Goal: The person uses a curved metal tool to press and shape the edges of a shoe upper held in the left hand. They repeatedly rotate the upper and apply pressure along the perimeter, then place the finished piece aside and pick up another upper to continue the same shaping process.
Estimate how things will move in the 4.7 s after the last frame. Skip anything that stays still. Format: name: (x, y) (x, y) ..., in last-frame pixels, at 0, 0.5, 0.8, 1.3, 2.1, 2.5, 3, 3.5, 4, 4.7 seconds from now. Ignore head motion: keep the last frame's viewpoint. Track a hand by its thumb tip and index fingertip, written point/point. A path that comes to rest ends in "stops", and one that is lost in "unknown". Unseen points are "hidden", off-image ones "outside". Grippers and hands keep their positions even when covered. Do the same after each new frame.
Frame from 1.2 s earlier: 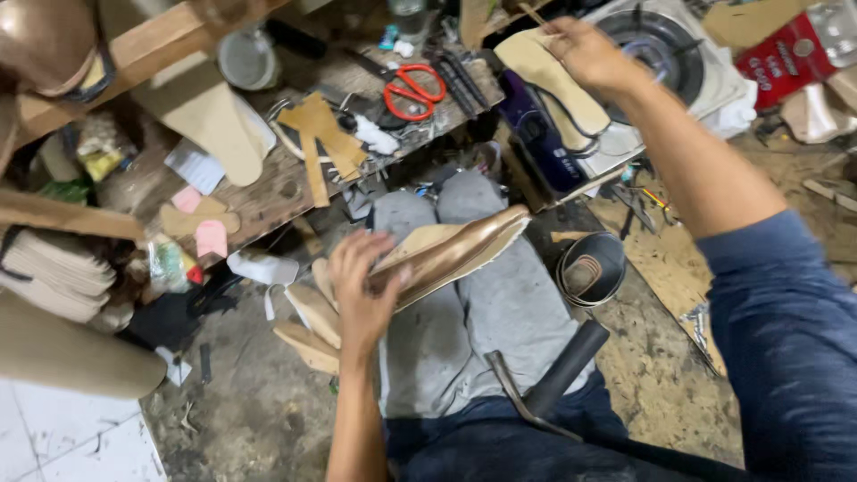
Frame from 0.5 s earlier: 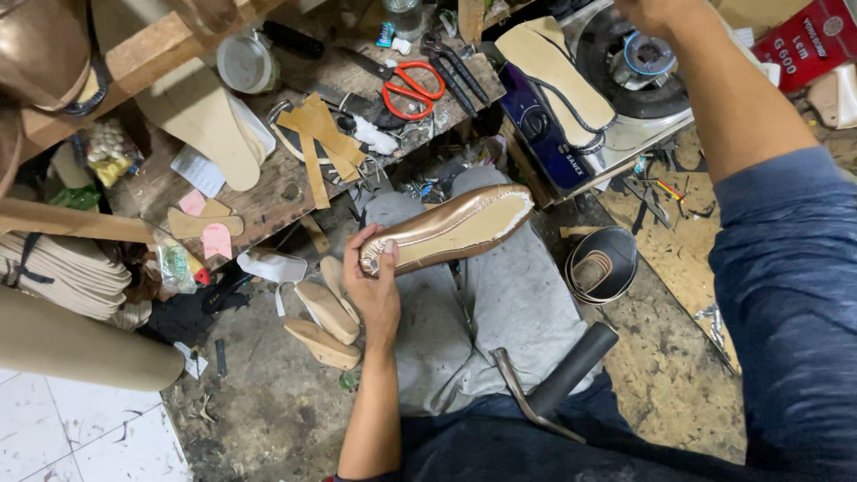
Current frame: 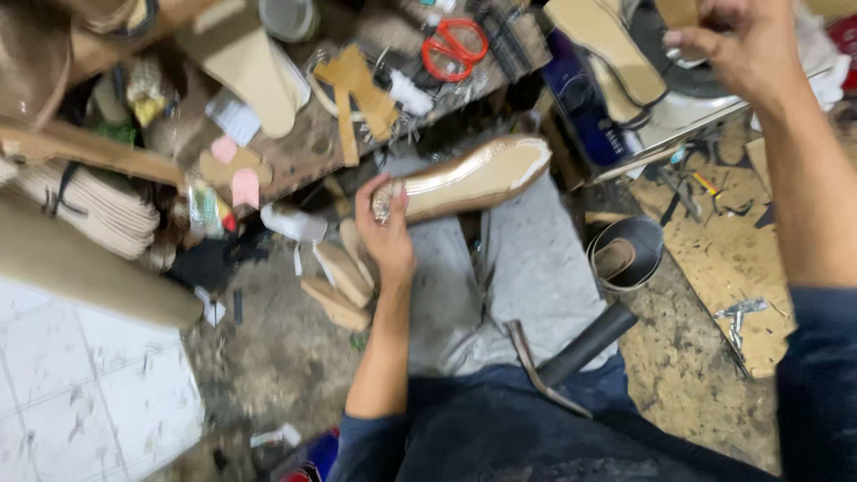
bronze shoe upper on a last: (462, 181) (477, 171) (468, 175) (455, 181) (472, 178) (472, 173) (466, 176) (473, 176) (475, 178) (489, 198)
curved metal hammer with black handle: (562, 364) (562, 364) (562, 364) (553, 373) (513, 224) (546, 205) (557, 190) (429, 250) (417, 266) (572, 355)
tan cardboard strip: (678, 13) (485, 183) (469, 186) (459, 186) (471, 183) (475, 179) (472, 182) (476, 180) (470, 184) hidden
left hand: (402, 191)/(388, 177) (390, 200)/(397, 182) (401, 199)/(398, 182) (406, 196)/(382, 179) (422, 192)/(399, 175) (426, 188)/(402, 172) (416, 188)/(399, 173) (370, 190)/(395, 173) (376, 188)/(397, 174) (403, 199)/(424, 192)
right hand: (670, 38)/(692, 29) (501, 184)/(491, 181) (477, 191)/(468, 187) (588, 353)/(557, 332) (512, 248)/(522, 238) (542, 230)/(548, 222) (554, 214)/(565, 216) (467, 245)/(473, 230) (472, 272)/(481, 253) (527, 254)/(523, 269)

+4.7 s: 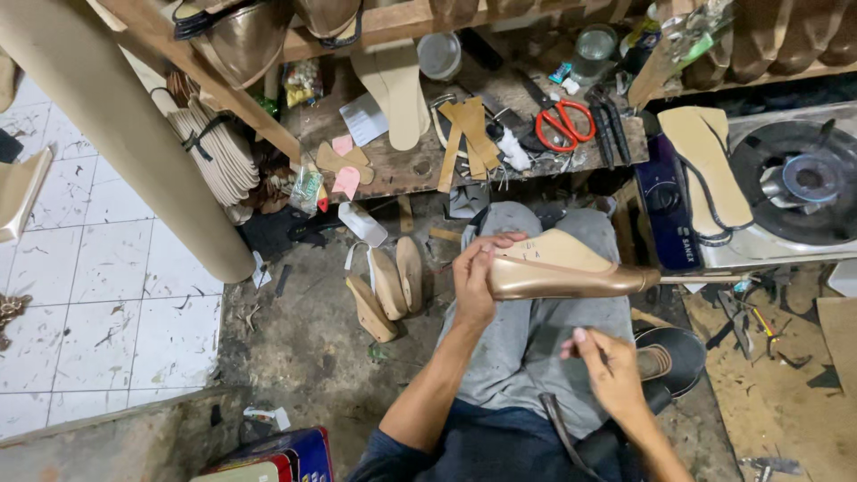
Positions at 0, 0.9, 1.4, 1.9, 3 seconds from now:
bare wooden shoe last: hidden hidden hidden outside (545, 279)
right hand: (580, 332)/(570, 345) (573, 312)/(573, 328) (573, 305)/(570, 323) (578, 295)/(570, 315) (696, 209)/(718, 188)

